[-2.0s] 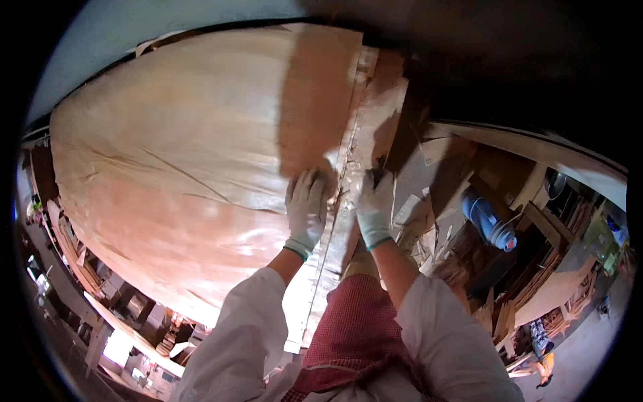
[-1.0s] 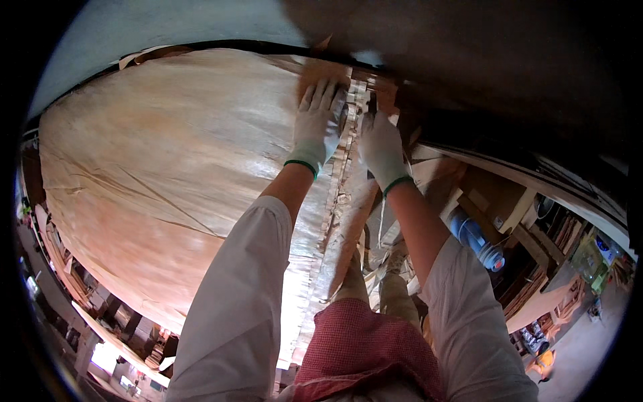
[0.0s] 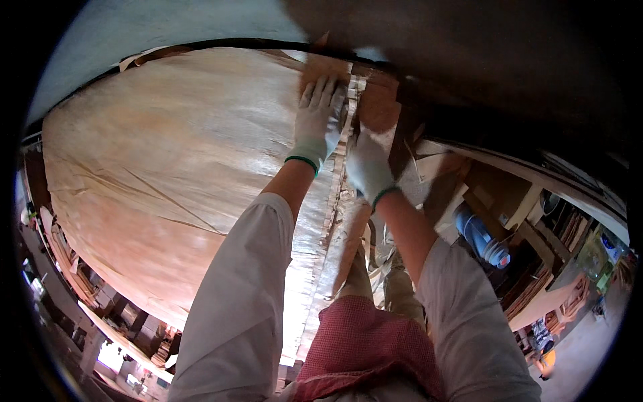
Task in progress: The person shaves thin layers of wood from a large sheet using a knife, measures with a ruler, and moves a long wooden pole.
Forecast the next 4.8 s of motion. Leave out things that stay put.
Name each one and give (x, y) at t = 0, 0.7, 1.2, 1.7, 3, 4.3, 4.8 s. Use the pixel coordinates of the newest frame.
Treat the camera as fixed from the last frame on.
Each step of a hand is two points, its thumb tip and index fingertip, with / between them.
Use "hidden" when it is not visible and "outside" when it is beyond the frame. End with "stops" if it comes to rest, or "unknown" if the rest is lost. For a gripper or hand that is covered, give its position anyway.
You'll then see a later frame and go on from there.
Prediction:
small dark knife: (356, 131) (392, 248) (414, 295) (439, 336) outside outside outside
left hand: (335, 114)/(335, 85) (330, 109)/(328, 85) (278, 268)/(270, 252) (326, 326)/(320, 315) outside outside outside
right hand: (344, 147)/(352, 151) (381, 265)/(383, 254) (422, 279)/(418, 280) (428, 335)/(425, 337) outside outside outside

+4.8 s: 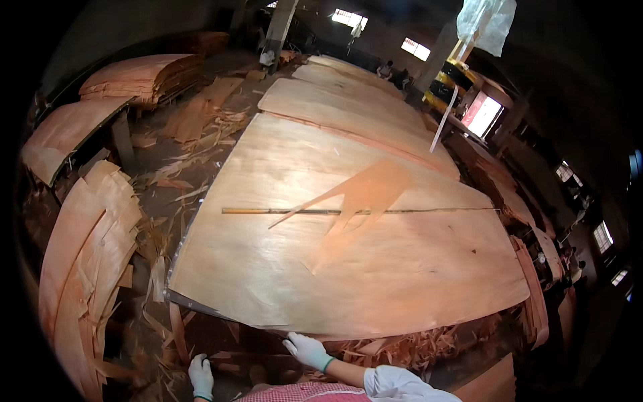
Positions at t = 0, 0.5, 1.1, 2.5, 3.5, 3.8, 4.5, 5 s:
small dark knife: (292, 342) (311, 345) (310, 351) (246, 318) (399, 329) (396, 328) (487, 314) (504, 306)
left hand: (205, 360)/(204, 355) (221, 341)/(221, 337) (218, 345)/(219, 341) (221, 306)/(219, 304) (292, 328)/(293, 324) (391, 336)/(388, 340) (407, 333)/(409, 337) (478, 321)/(478, 318)
right hand: (286, 341)/(293, 339) (306, 347)/(315, 346) (307, 353)/(316, 352) (249, 319)/(257, 316) (398, 331)/(400, 329) (399, 329)/(397, 329) (489, 315)/(488, 315) (506, 306)/(504, 306)

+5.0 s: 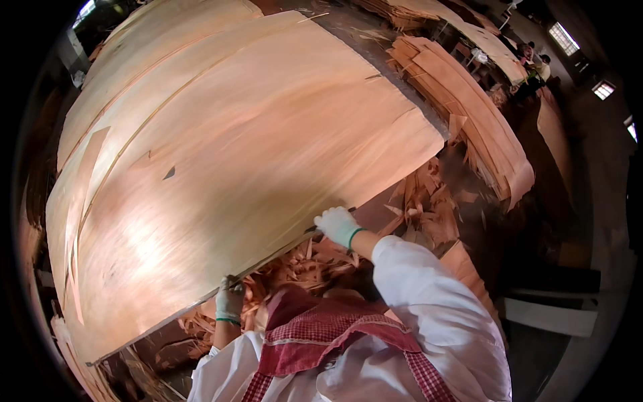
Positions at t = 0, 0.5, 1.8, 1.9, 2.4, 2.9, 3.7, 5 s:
small dark knife: (316, 228) (380, 185) (423, 136) (420, 122) (439, 107) (477, 86) (456, 37) (379, 75)
long wood veneer strip: hidden hidden (364, 240) (365, 238) (431, 169) (426, 151) (355, 35) (284, 77)
left hand: (250, 287)/(249, 281) (277, 243)/(281, 237) (346, 297)/(339, 295) (349, 286)/(341, 285) (431, 212)/(405, 192) (319, 243)/(310, 232) (326, 50)/(320, 48) (374, 80)/(367, 74)
right hand: (320, 229)/(320, 226) (387, 186)/(387, 184) (428, 136)/(422, 132) (420, 127)/(414, 125) (451, 126)/(438, 125) (485, 97)/(473, 94) (453, 41)/(452, 41) (380, 75)/(382, 78)

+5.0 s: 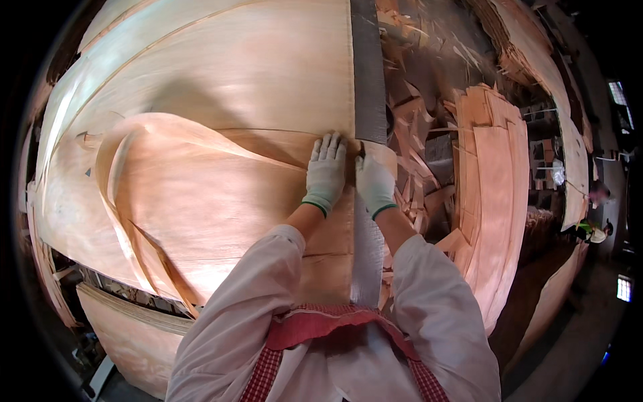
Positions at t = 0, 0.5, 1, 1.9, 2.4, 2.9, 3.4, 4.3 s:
small dark knife: (362, 152) (355, 193) (426, 164) (285, 155) (409, 168) (274, 138) (310, 166) (291, 155)
long wood veneer strip: (166, 123) (170, 134) (167, 132) (134, 149) (139, 147) (138, 143) (111, 151) (90, 166)
small rectangular veneer offcut: (382, 158) (382, 158) (406, 167) hidden hidden hidden hidden hidden
left hand: (341, 158)/(341, 140) (348, 157)/(349, 137) (345, 158)/(348, 138) (237, 153)/(230, 132) (254, 146)/(235, 131) (260, 150)/(231, 130) (255, 145)/(233, 126) (69, 150)/(67, 140)
right hand: (360, 155)/(367, 158) (354, 196)/(360, 197) (416, 170)/(423, 163) (289, 158)/(298, 157) (410, 173)/(410, 165) (281, 139)/(285, 137) (309, 171)/(312, 158) (292, 163)/(298, 161)

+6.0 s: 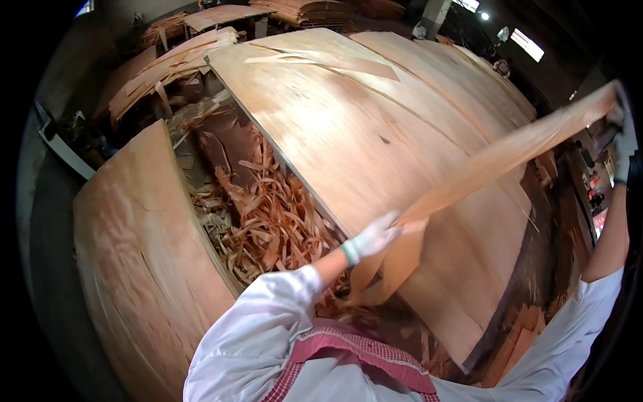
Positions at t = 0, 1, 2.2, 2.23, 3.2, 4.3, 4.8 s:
small dark knife: hidden (421, 170) (342, 178) (342, 178) (395, 171) (409, 162) (407, 146)
long wood veneer strip: (447, 193) (342, 179) (361, 188) (360, 188) (373, 187) (369, 152) (373, 131)
left hand: (394, 228)/(394, 212) (279, 201)/(280, 199) (280, 211)/(277, 191) (284, 210)/(280, 190) (206, 191)/(201, 187) (345, 138)/(356, 127) (365, 131)/(369, 124)

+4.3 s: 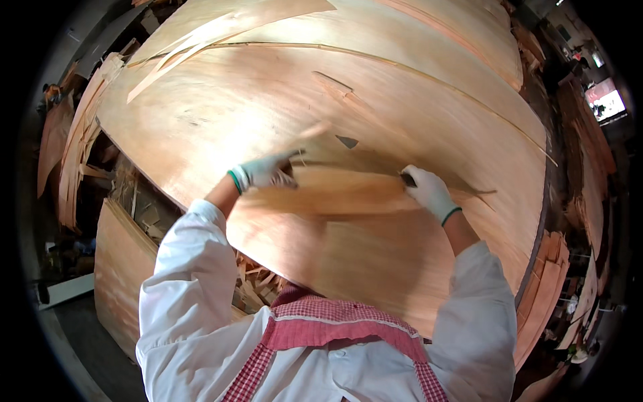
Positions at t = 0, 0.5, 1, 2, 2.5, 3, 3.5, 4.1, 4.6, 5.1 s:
small dark knife: (408, 180) (395, 132) (327, 140) (382, 160) (393, 140) (368, 206) (357, 137) (380, 86) (186, 291) (161, 240)
long wood veneer strip: (342, 191) (335, 126) (320, 121) (325, 124) (344, 136) (316, 179) (248, 173) (196, 256) (166, 291) (150, 244)
left hand: (295, 186)/(305, 148) (322, 133)/(325, 118) (307, 122)/(308, 110) (318, 132)/(307, 111) (311, 136)/(306, 133) (300, 144)/(300, 144) (254, 135)/(253, 125) (238, 272)/(240, 277) (195, 313)/(196, 303) (103, 291)/(104, 283)
right hand: (406, 185)/(408, 176) (390, 138)/(393, 135) (334, 143)/(338, 145) (377, 159)/(382, 160) (393, 149)/(397, 145) (363, 194)/(366, 193) (353, 134)/(360, 136) (376, 93)/(383, 91) (187, 304)/(180, 287) (156, 245)/(160, 238)

